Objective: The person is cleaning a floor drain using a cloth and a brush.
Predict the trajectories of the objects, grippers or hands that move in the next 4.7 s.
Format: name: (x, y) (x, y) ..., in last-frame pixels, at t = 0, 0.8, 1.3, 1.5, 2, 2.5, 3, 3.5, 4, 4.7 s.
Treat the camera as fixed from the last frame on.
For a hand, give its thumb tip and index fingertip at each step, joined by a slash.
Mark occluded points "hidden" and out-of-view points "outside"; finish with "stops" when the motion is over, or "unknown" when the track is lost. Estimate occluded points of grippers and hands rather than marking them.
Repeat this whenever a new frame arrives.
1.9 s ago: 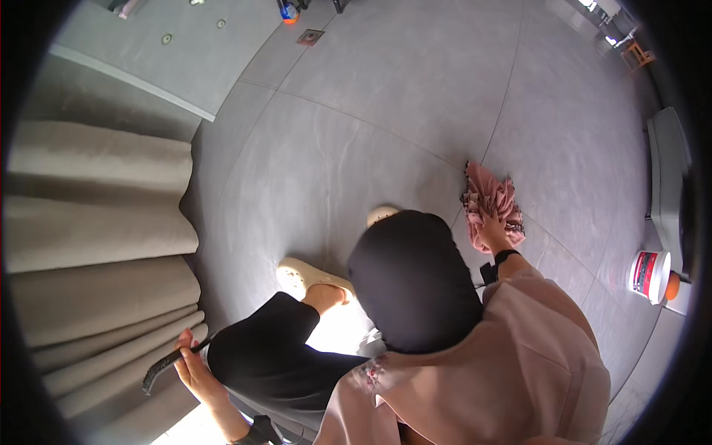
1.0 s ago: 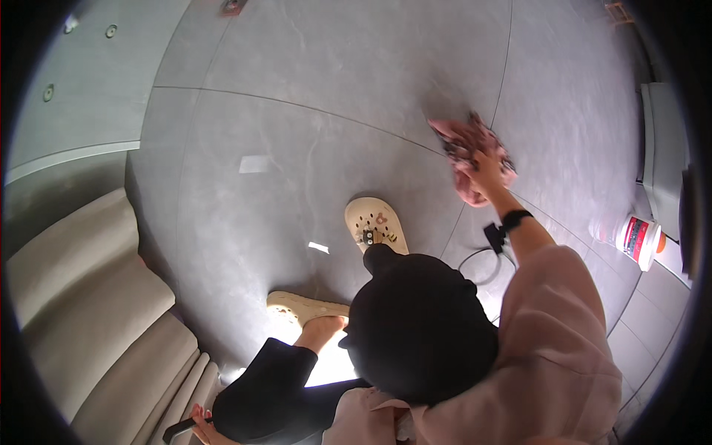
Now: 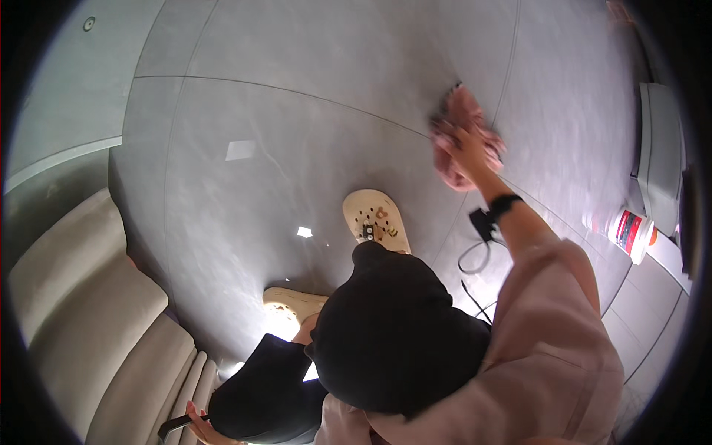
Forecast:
pink cloth with dark trim: (464, 138) (480, 150) (461, 139) (407, 112) (385, 108) (365, 117) (394, 122) (450, 140) (461, 152) (451, 140)
left hand: (188, 413)/(191, 404) (188, 409)/(190, 398) (190, 415)/(192, 404) (186, 404)/(186, 394) (190, 405)/(188, 394) (187, 407)/(188, 396) (198, 411)/(195, 404) (206, 418)/(197, 410) (205, 416)/(196, 410) (197, 412)/(195, 405)
right hand: (445, 142)/(450, 130) (466, 161)/(472, 149) (445, 147)/(450, 136) (385, 118)/(392, 105) (365, 120)/(369, 104) (356, 130)/(362, 119) (378, 128)/(384, 114) (433, 140)/(442, 128) (445, 150)/(449, 134) (433, 140)/(437, 122)

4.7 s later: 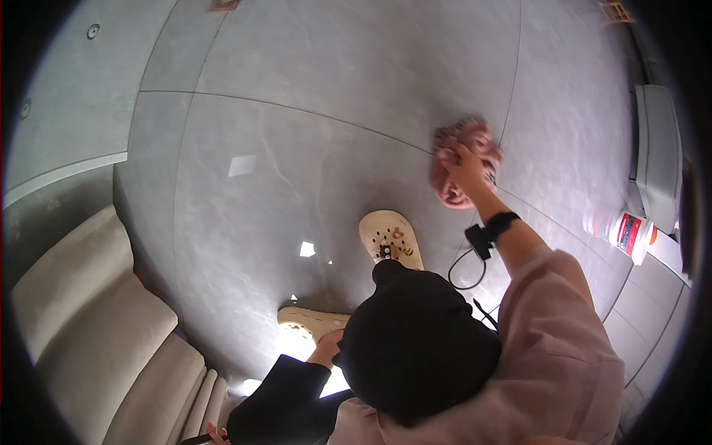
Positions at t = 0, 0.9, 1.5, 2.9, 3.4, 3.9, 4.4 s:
pink cloth with dark trim: (465, 160) (386, 128) (342, 125) (357, 109) (361, 117) (405, 140) (405, 140)
black crevice brush: (204, 438) (206, 443) (204, 440) (197, 432) (177, 399) (311, 192) (334, 120)
left hand: (213, 430)/(210, 424) (212, 433)/(212, 424) (211, 434)/(212, 425) (218, 429)/(211, 418) (189, 390)/(187, 380) (331, 194)/(337, 195) (310, 266)/(283, 259)
right hand: (445, 159)/(449, 141) (382, 135)/(386, 120) (350, 139)/(356, 127) (364, 123)/(370, 107) (366, 134)/(370, 117) (350, 218)/(340, 192) (358, 133)/(370, 138)

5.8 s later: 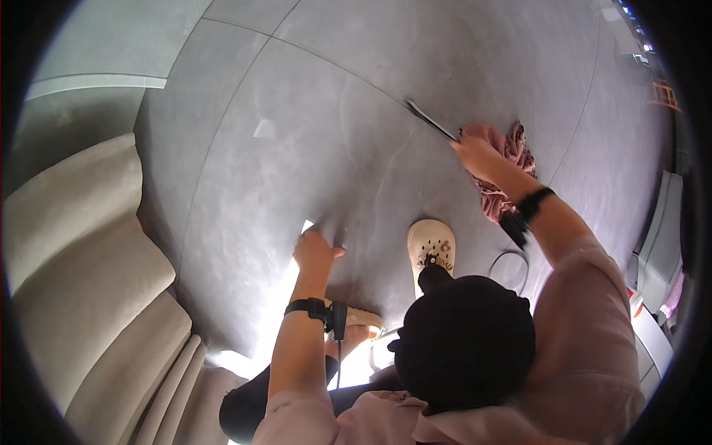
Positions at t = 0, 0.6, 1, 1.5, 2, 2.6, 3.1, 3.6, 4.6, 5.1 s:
pink cloth with dark trim: (502, 165) (502, 165) (502, 165) (502, 165) (502, 165) (519, 189) (510, 193) (463, 152) (363, 146) (387, 165)
black crevice brush: (437, 127) (468, 151) (480, 164) (441, 141) (484, 183) (298, 226) (281, 236) (284, 235) (292, 231) (294, 231)
left hand: (342, 250)/(313, 240) (340, 250)/(312, 239) (341, 249)/(315, 236) (337, 252)/(309, 240) (341, 246)/(321, 239) (316, 221)/(320, 227) (288, 236)/(291, 246) (293, 238)/(289, 245) (299, 239)/(297, 245) (301, 236)/(299, 240)
right hand: (462, 155)/(456, 146) (469, 168)/(471, 158) (491, 185)/(488, 176) (469, 175)/(471, 168) (495, 208)/(493, 202) (492, 211)/(495, 191) (497, 198)/(495, 191) (427, 152)/(430, 150) (343, 188)/(341, 186) (365, 176)/(368, 173)

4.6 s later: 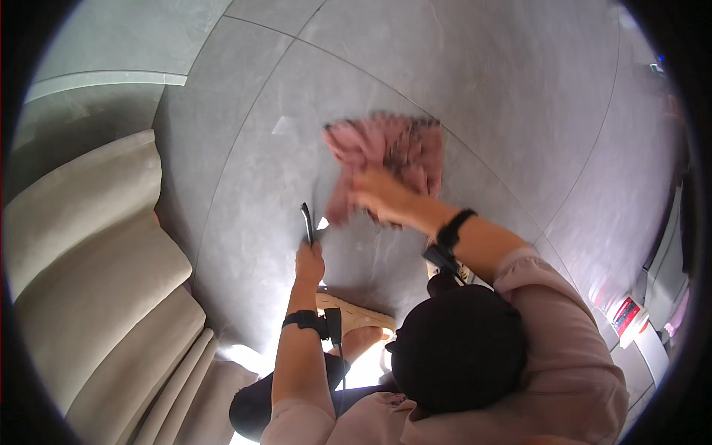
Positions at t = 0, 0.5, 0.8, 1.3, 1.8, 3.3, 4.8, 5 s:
pink cloth with dark trim: (389, 159) (409, 180) (378, 177) (378, 168) (405, 160) (388, 156) stops
black crevice brush: (309, 231) (312, 232) (311, 242) (311, 243) (298, 252) (311, 243) stops
left hand: (317, 240)/(314, 246) (319, 237)/(316, 241) (319, 248)/(318, 254) (320, 246)/(320, 251) (305, 255)/(308, 260) (317, 247)/(318, 253) stops
right hand: (363, 194)/(362, 191) (386, 182)/(389, 180) (367, 178)/(369, 176) (374, 178)/(377, 177) (392, 157)/(396, 151) (381, 163)/(383, 157) (379, 165)/(382, 161) (379, 158)/(383, 155)

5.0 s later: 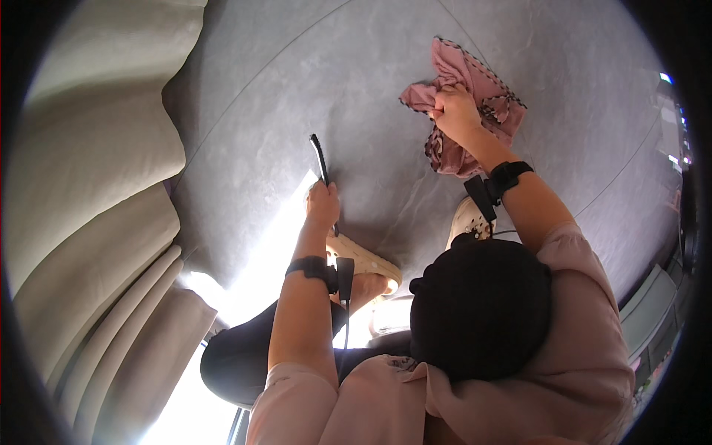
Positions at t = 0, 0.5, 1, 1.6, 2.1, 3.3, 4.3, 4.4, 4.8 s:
pink cloth with dark trim: (464, 107) (465, 140) (508, 105) (509, 159) (520, 150) (532, 187) (529, 176) (526, 176) (487, 85)
black crevice brush: (325, 175) (318, 178) (325, 175) (333, 150) (291, 181) (304, 184) (283, 183) (290, 183) (294, 156)
left hand: (331, 181)/(327, 188) (325, 183)/(322, 191) (331, 180)/(329, 187) (336, 164)/(332, 168) (300, 179)/(297, 188) (311, 189)/(307, 196) (289, 190)/(286, 197) (294, 188)/(291, 194) (298, 162)/(293, 171)
right hand: (430, 114)/(435, 112) (434, 171)/(438, 171) (489, 105)/(490, 88) (482, 195)/(481, 162) (502, 148)/(503, 133) (509, 178)/(520, 160) (510, 178)/(520, 159) (507, 175)/(517, 155) (460, 78)/(462, 53)

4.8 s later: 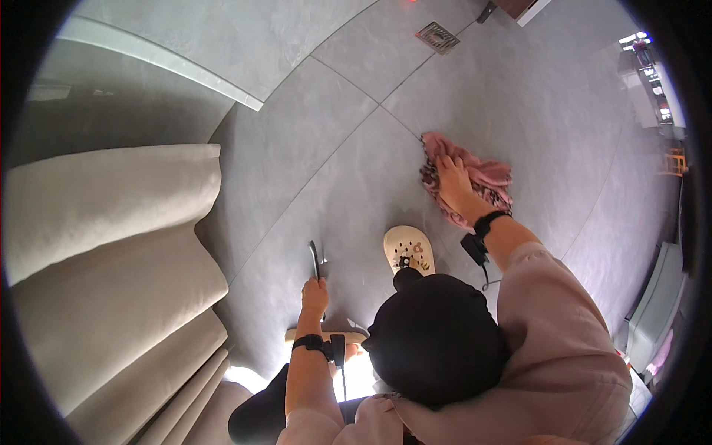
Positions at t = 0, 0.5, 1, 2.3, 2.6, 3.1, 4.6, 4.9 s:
pink cloth with dark trim: (464, 180) (473, 177) (455, 151) (446, 143) (429, 135) (429, 133) (458, 146) (440, 131)
black crevice brush: (317, 270) (325, 269) (326, 272) (324, 271) (323, 274) stops
left hand: (321, 276)/(318, 282) (328, 276)/(320, 280) (330, 277)/(323, 279) (329, 289)/(324, 287) stops
right hand: (441, 180)/(439, 157) (449, 186)/(441, 161) (437, 159)/(423, 137) (427, 152)/(412, 128) (414, 146)/(399, 123) (412, 143)/(400, 121) (447, 165)/(427, 143) (435, 162)/(417, 140)

